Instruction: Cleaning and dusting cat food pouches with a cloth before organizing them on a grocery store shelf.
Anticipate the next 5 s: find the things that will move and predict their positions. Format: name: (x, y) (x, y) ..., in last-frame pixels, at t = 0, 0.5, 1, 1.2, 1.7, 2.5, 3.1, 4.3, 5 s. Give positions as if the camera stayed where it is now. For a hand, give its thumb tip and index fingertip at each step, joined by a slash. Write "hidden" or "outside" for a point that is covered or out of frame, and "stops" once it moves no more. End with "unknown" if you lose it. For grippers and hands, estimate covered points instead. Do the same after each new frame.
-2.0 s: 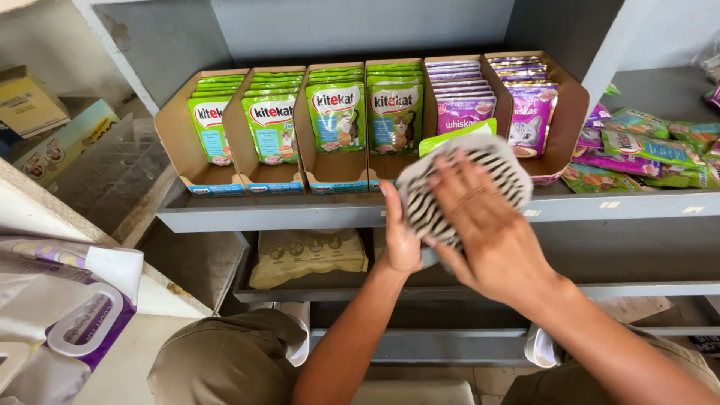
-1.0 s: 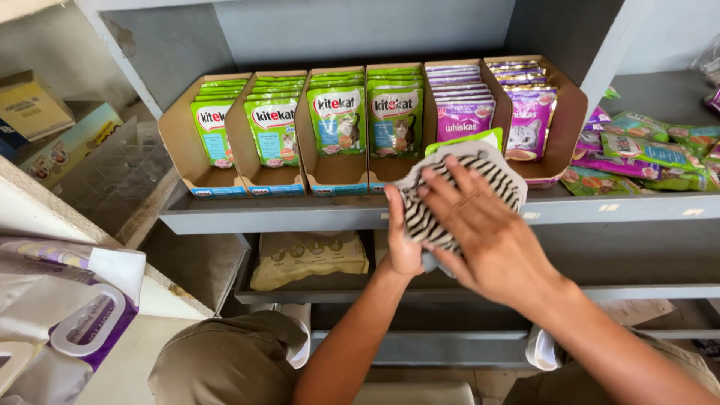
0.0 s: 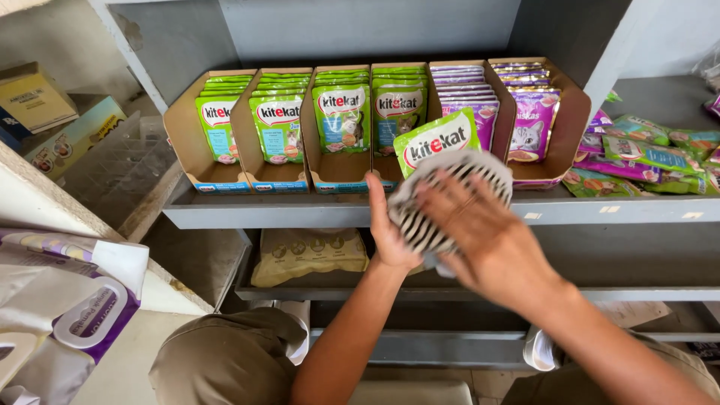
striped grey cloth: (450, 205) (475, 192) (456, 196) (441, 222) (451, 205) (441, 215) (453, 202) (454, 203) (473, 177)
green Kitekat pouch: (443, 158) (448, 162) (418, 160) (416, 151) (401, 152) (400, 153) (402, 160) (467, 156) (457, 193)
left hand: (367, 179)/(439, 164) (384, 173)/(453, 160) (364, 167)/(418, 144) (368, 173)/(383, 142) (359, 161)/(398, 123) (357, 156)/(399, 114) (359, 158)/(403, 116) (400, 187)/(442, 164) (395, 176)/(460, 160)
right hand: (441, 250)/(429, 194) (447, 236)/(448, 174) (445, 241)/(442, 184) (434, 266)/(419, 209) (437, 255)/(432, 198) (437, 250)/(430, 194) (445, 244)/(439, 187) (433, 236)/(432, 178) (440, 214)/(453, 161)

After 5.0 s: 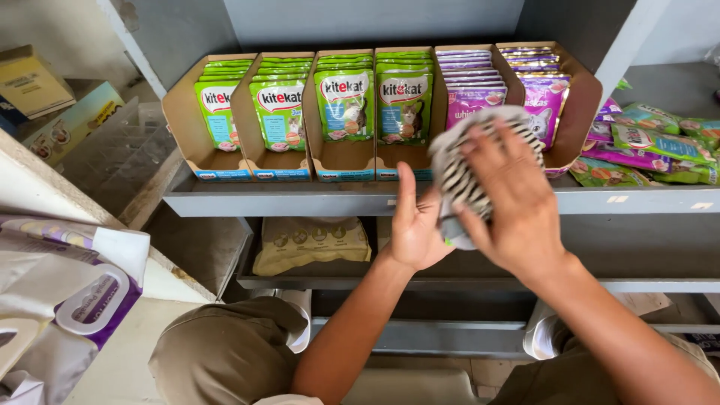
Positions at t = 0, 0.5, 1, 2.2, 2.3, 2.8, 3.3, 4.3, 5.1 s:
striped grey cloth: (481, 169) (478, 197) (519, 182) (457, 184) (477, 164) (469, 186) (481, 157) (484, 161) (460, 180)
green Kitekat pouch: (464, 186) (458, 165) (463, 163) (464, 142) (447, 172) (476, 144) (454, 170) (461, 178) (451, 149)
left hand: (400, 167)/(468, 152) (410, 171)/(453, 122) (440, 169)/(435, 129) (380, 171)/(441, 157) (380, 171)/(452, 149) (395, 175)/(450, 158) (377, 171)/(455, 142) (390, 168)/(455, 144) (377, 164)/(445, 147)
right hand: (446, 207)/(461, 152) (447, 205)/(472, 151) (490, 166)/(495, 166) (435, 225)/(433, 167) (444, 205)/(452, 147) (440, 224)/(445, 163) (454, 199)/(465, 139) (448, 200)/(460, 142) (448, 217)/(445, 160)

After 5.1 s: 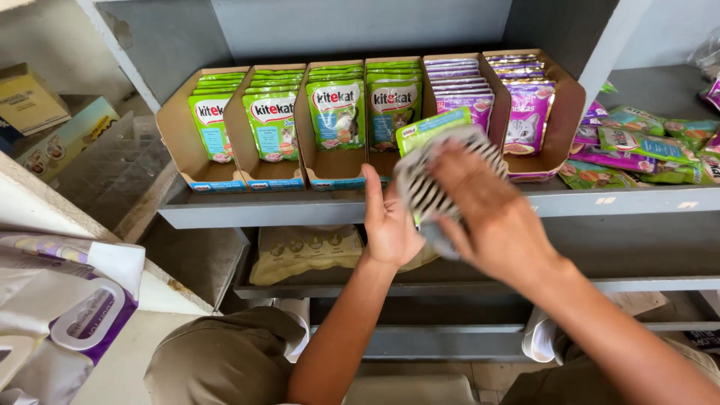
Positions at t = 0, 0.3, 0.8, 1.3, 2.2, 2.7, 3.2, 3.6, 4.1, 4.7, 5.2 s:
striped grey cloth: (448, 182) (444, 188) (437, 200) (455, 177) (449, 197) (434, 219) (440, 179) (451, 161) (432, 177) (439, 184) (499, 173)
green Kitekat pouch: (439, 152) (442, 149) (427, 146) (428, 159) (398, 148) (415, 146) (447, 146) (433, 173) (440, 139) (446, 141) (450, 141)
left hand: (366, 169)/(432, 151) (371, 171)/(427, 155) (360, 163)/(416, 144) (359, 167)/(422, 137) (360, 161)/(395, 134) (369, 156)/(397, 133) (373, 161)/(442, 155) (364, 165)/(437, 146) (361, 165)/(427, 151) (370, 169)/(434, 154) (411, 152)/(387, 104)
right hand: (437, 219)/(432, 163) (433, 222)/(426, 168) (428, 238)/(421, 182) (445, 213)/(440, 160) (435, 244)/(428, 191) (437, 257)/(413, 208) (435, 224)/(421, 174) (434, 200)/(432, 141) (421, 217)/(410, 164) (423, 224)/(413, 171) (471, 171)/(476, 157)

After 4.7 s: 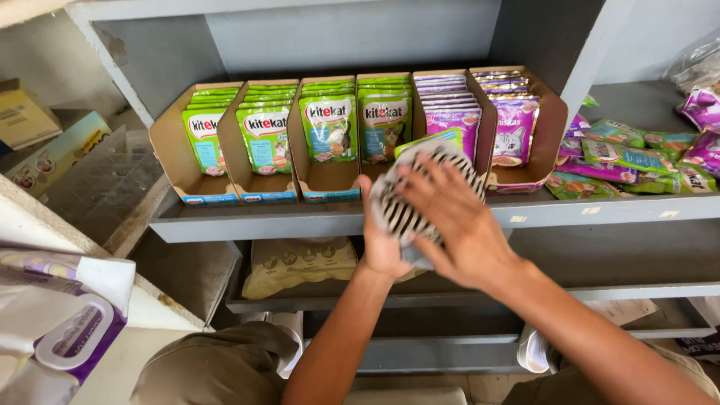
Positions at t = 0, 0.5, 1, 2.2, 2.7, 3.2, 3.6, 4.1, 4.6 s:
striped grey cloth: (425, 197) (483, 186) (520, 174) (360, 203) (356, 197) (361, 199) (337, 210) (317, 372) (355, 335)
green Kitekat pouch: (432, 155) (435, 156) (433, 137) (319, 135) (321, 141) (317, 134) stops
green Kitekat pouch: (628, 156) (628, 156) (628, 156) (628, 156) (628, 156) (628, 156) (628, 156) (628, 156) (368, 155)
left hand: (360, 183)/(420, 168) (398, 167)/(375, 121) (425, 122)/(441, 91) (314, 107)/(327, 95) (312, 116)/(325, 105) (340, 167)/(336, 175) (301, 162)/(301, 171) (273, 153)/(251, 162) (342, 165)/(324, 156)
right hand: (411, 236)/(400, 185) (456, 184)/(461, 171) (500, 171)/(506, 172) (367, 212)/(353, 168) (356, 205)/(362, 186) (357, 207)/(362, 189) (336, 231)/(336, 183) (337, 381)/(307, 353) outside

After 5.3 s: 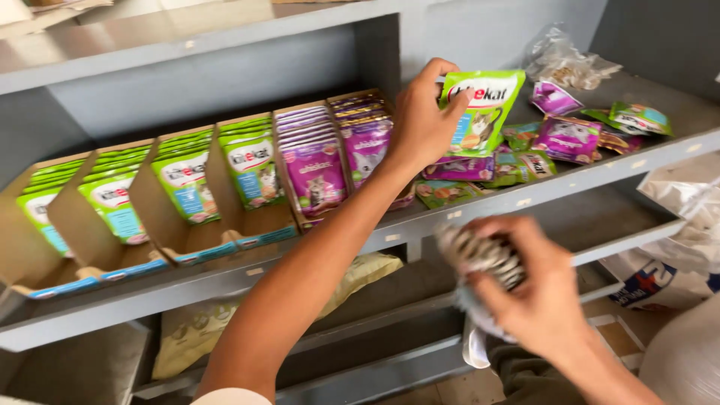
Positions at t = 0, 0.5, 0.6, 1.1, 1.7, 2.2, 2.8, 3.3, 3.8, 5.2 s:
striped grey cloth: (486, 268) (533, 221) (533, 221) (626, 154) (518, 184) (529, 187) (542, 181) (526, 191) (516, 201) (541, 183)
green Kitekat pouch: (477, 113) (491, 158) (499, 154) (501, 153) (502, 159) (514, 154) (498, 195) (504, 179) (511, 161) (502, 184)
left hand: (464, 100)/(457, 80) (475, 133)/(483, 115) (474, 148)/(492, 122) (482, 165)/(503, 139) (435, 175)/(506, 164) (438, 179)/(511, 163) (434, 183)/(507, 162) (448, 187)/(504, 166) (430, 178)/(497, 170) (435, 180)/(507, 158)
right hand: (477, 277)/(479, 236) (495, 201)/(522, 185) (506, 201)/(526, 192) (633, 165)/(664, 132) (500, 221)/(505, 171) (491, 226)/(505, 183) (499, 216)/(518, 162) (494, 225)/(503, 169) (487, 230)/(500, 176) (505, 211)/(525, 156)

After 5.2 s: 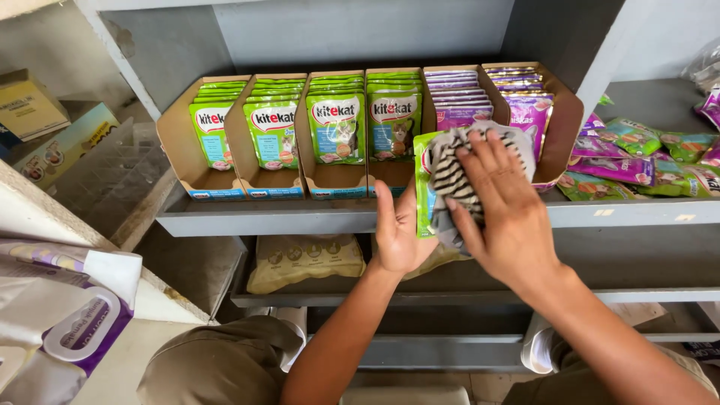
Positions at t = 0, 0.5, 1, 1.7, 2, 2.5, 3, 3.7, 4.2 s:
striped grey cloth: (475, 178) (454, 203) (471, 184) (444, 212) (444, 214) (461, 190) (509, 173) (450, 189) (447, 208)
green Kitekat pouch: (444, 180) (461, 157) (443, 174) (441, 160) (442, 162) (426, 168) (420, 164) (415, 149) (401, 147)
left hand: (378, 184)/(445, 155) (389, 182)/(448, 171) (376, 182)/(442, 159) (367, 182)/(434, 177) (369, 181)/(437, 174) (377, 176)/(427, 160) (386, 168)/(422, 144) (369, 167)/(419, 147) (368, 160)/(394, 144)
right hand: (446, 209)/(456, 153) (434, 242)/(429, 189) (441, 220)/(447, 168) (430, 251)/(423, 195) (430, 250)/(422, 196) (440, 230)/(441, 177) (503, 181)/(515, 137) (441, 230)/(432, 178) (437, 248)/(429, 195)

